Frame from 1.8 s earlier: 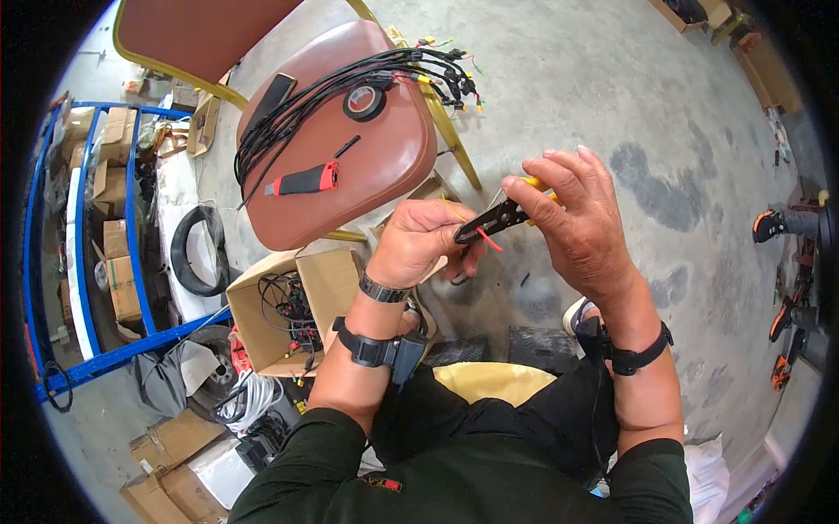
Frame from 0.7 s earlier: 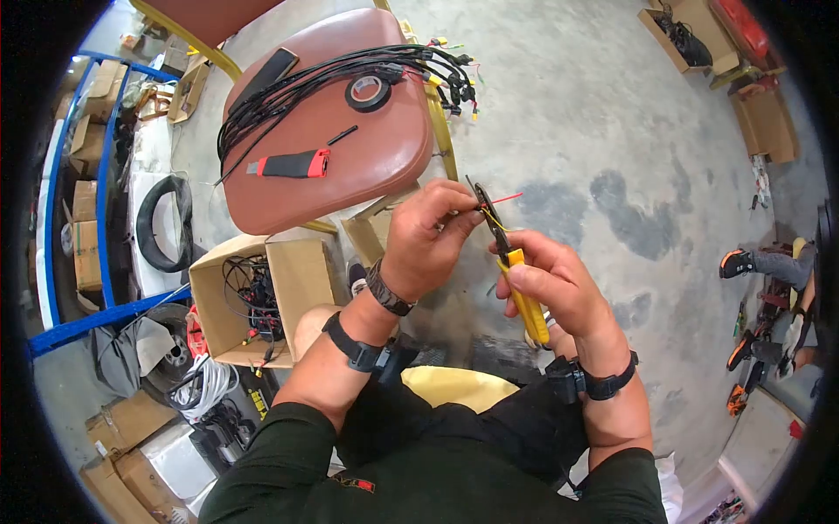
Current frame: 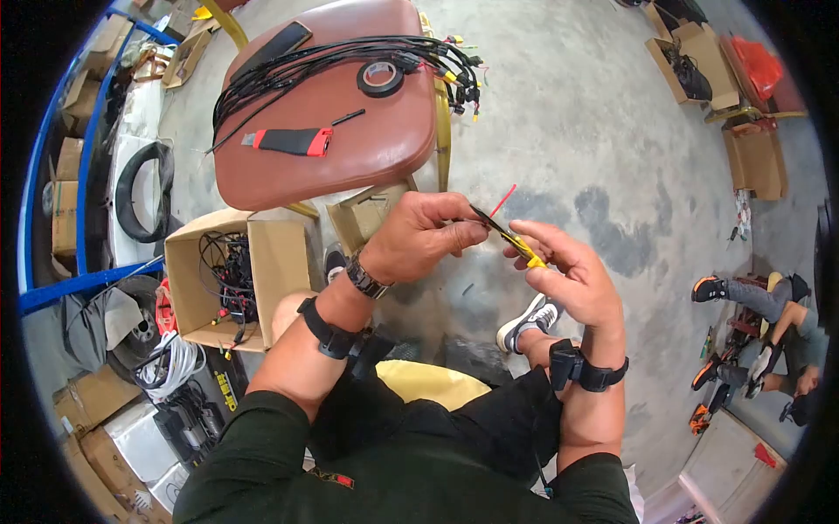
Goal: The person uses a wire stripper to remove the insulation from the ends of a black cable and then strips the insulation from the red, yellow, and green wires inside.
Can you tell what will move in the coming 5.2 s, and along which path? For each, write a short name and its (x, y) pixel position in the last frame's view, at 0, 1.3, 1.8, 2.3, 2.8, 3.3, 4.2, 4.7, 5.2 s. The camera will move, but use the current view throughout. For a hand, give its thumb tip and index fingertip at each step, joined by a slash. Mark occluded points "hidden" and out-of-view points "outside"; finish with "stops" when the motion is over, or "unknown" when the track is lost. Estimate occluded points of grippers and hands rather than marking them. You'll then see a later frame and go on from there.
yellow-handled wire stripper: (527, 252) (516, 244) (491, 251) (498, 239) (486, 233) (475, 223) (475, 236) (478, 261) (469, 295)
short black cable with colored inner wires: (472, 220) (451, 212) (459, 214) (462, 223) (454, 218) (443, 217) (447, 216) (449, 249) (445, 286)
left hand: (479, 233)/(484, 232) (467, 224)/(453, 205) (476, 223)/(471, 217) (479, 231)/(476, 225) (482, 229)/(455, 226) (480, 225)/(446, 221) (472, 224)/(456, 223) (466, 259)/(454, 257) (458, 306)/(451, 299)
right hand: (529, 278)/(514, 231) (523, 264)/(508, 232) (479, 276)/(477, 214) (482, 253)/(482, 219) (474, 244)/(472, 219) (471, 245)/(465, 213) (469, 243)/(464, 204) (462, 281)/(461, 228) (459, 318)/(466, 285)

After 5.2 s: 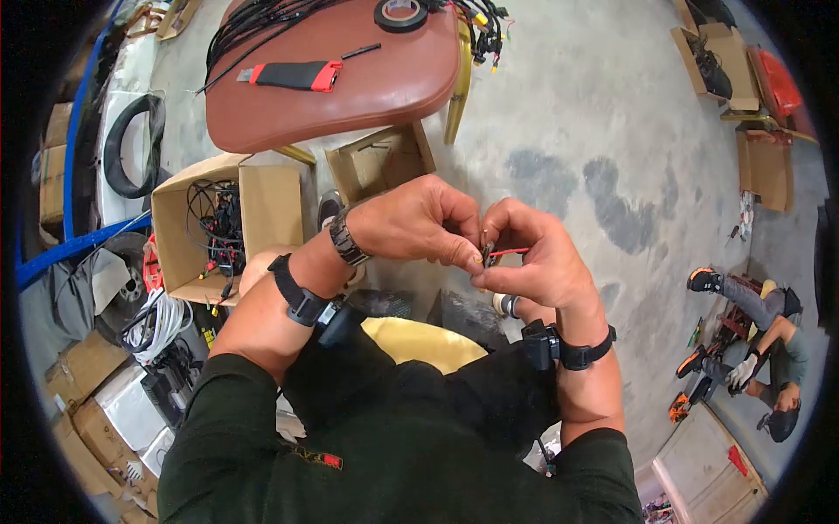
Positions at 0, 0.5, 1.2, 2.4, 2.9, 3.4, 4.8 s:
yellow-handled wire stripper: (490, 254) (476, 302) (482, 288) (472, 213) (476, 209) (476, 221) (477, 212)
short black cable with colored inner wires: (464, 242) (445, 287) (447, 278) (452, 218) (455, 213) (453, 220) (437, 171)
left hand: (479, 266)/(468, 257) (455, 319)/(446, 302) (465, 308)/(443, 287) (468, 233)/(463, 228) (469, 227)/(466, 223) (468, 239)/(465, 234) (465, 176)/(451, 177)
right hand: (477, 280)/(487, 243) (456, 312)/(462, 291) (469, 303)/(466, 276) (493, 227)/(497, 221) (489, 234)/(494, 222) (479, 242)/(478, 199) (465, 222)/(461, 188)

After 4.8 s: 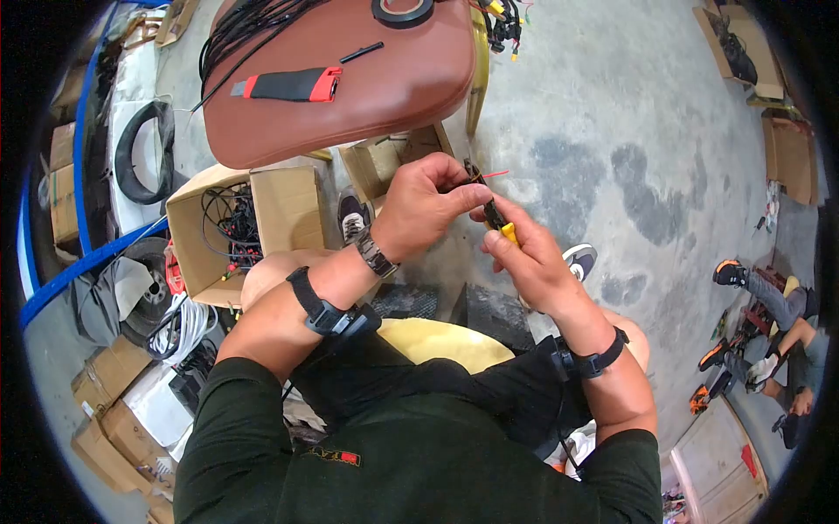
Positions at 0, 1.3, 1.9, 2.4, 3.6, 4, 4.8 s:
yellow-handled wire stripper: (501, 227) (495, 227) (488, 223) (500, 250) (510, 254) (511, 254) (510, 269)
short black cable with colored inner wires: (456, 185) (455, 190) (446, 187) (457, 214) (458, 205) (455, 206) (456, 226)
left hand: (487, 191)/(471, 190) (486, 199)/(461, 202) (479, 196)/(456, 197) (482, 227)/(474, 222) (495, 215)/(473, 213) (495, 213)/(464, 215) (488, 245)/(469, 237)
right hand: (488, 239)/(483, 199) (491, 240)/(481, 209) (477, 234)/(469, 210) (485, 247)/(477, 220) (504, 227)/(486, 216) (504, 227)/(487, 217) (491, 250)/(487, 230)

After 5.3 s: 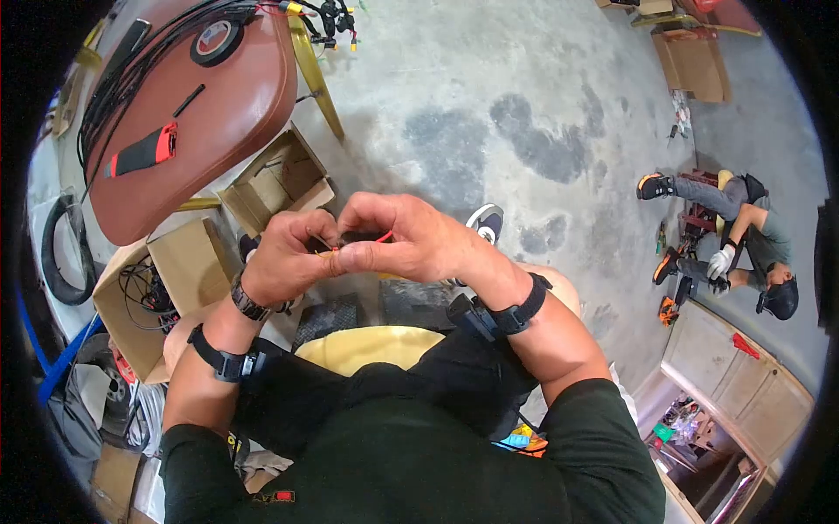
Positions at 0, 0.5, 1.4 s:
yellow-handled wire stripper: (361, 240) (374, 281) (387, 306)
short black cable with colored inner wires: (321, 245) (318, 268) (332, 284)
left hand: (354, 260)/(333, 255) (345, 306)/(327, 284) (355, 321)/(334, 295)
right hand: (346, 262)/(343, 242) (362, 319)/(349, 293) (377, 332)/(370, 315)

